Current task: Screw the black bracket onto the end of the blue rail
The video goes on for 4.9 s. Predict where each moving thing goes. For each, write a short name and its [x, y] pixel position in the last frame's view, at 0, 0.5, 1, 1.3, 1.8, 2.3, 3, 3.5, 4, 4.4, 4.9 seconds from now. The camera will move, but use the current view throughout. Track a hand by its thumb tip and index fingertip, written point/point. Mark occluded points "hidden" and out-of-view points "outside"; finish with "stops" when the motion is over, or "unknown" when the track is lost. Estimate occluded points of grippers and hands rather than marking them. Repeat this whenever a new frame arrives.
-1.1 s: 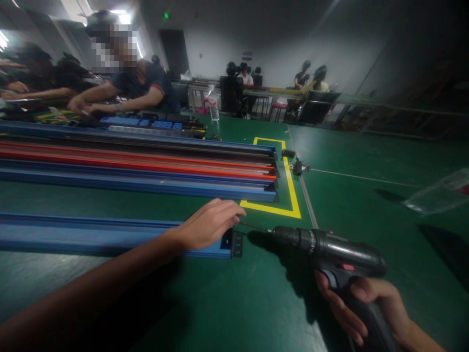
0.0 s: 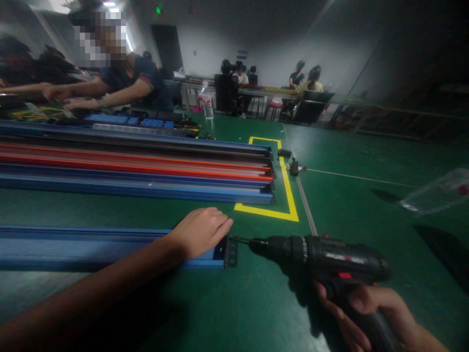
black cordless drill: [341, 269] [338, 269] [331, 271] [340, 271] [348, 270] [349, 272] [349, 273] [344, 272] [343, 272] stops
blue rail with black end bracket: [107, 248] [113, 249] [114, 247] [113, 247] [104, 247] [106, 247] [107, 246] [111, 246] [114, 248] [134, 246] [135, 245]
left hand: [232, 223]/[222, 231] [232, 223]/[224, 231] [232, 224]/[224, 233] [232, 224]/[232, 230] [236, 238]/[241, 225] [234, 229]/[236, 228] [231, 230]/[238, 232] [231, 232]/[240, 230] [228, 231]/[235, 208] [216, 273]/[234, 250] [218, 264]/[230, 248]
right hand: [352, 302]/[322, 295] [349, 301]/[320, 294] [345, 304]/[315, 299] [351, 304]/[320, 299] [364, 306]/[329, 296] [361, 305]/[326, 296] [359, 307]/[325, 298] [358, 305]/[327, 296] [353, 306]/[321, 297] [350, 305]/[317, 295] [353, 300]/[321, 292]

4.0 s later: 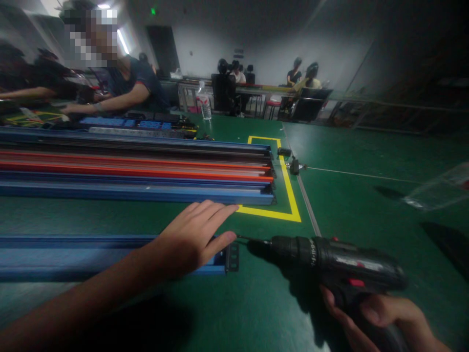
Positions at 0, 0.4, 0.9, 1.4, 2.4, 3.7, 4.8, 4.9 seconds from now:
black cordless drill: [350, 275] [346, 273] [346, 273] [343, 270] [336, 259] stops
blue rail with black end bracket: [108, 257] [130, 253] [132, 252] [131, 252] [127, 252] [117, 254] stops
left hand: [228, 235]/[236, 210] [218, 278]/[235, 254] [219, 268]/[231, 252] [219, 267]/[231, 252] [221, 271]/[231, 252] stops
right hand: [361, 312]/[327, 302] [358, 310]/[323, 299] [360, 304]/[327, 296] [359, 302]/[325, 296] [345, 283]/[327, 287] [342, 283]/[321, 291] stops

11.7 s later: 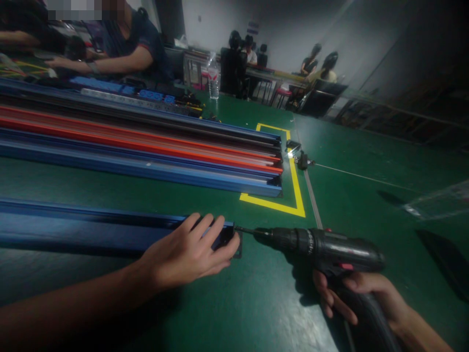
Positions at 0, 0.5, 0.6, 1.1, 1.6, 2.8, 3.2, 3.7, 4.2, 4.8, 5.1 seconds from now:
blue rail with black end bracket: [110, 230] [110, 229] [111, 229] [118, 231] [122, 232] [116, 230] [118, 230] [119, 230] [117, 230] [116, 229] [109, 230]
left hand: [225, 256]/[236, 237] [226, 255]/[236, 237] [225, 256]/[236, 237] [225, 256]/[230, 238] [224, 258]/[226, 238] stops

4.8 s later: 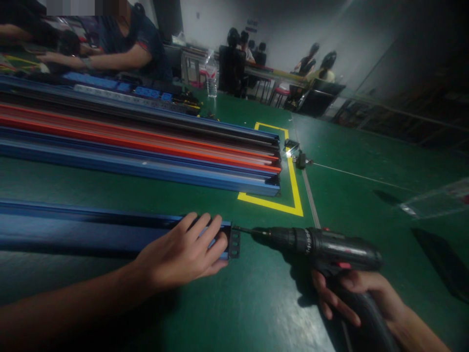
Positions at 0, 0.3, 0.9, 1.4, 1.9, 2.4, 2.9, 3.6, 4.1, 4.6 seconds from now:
blue rail with black end bracket: [109, 230] [102, 230] [101, 231] [106, 231] [103, 231] [98, 231] [100, 231] [102, 230] [99, 232] [98, 231]

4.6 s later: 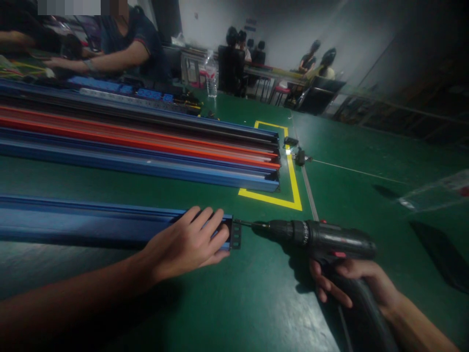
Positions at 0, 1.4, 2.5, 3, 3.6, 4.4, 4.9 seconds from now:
blue rail with black end bracket: [110, 222] [115, 222] [116, 224] [115, 225] [116, 224] stops

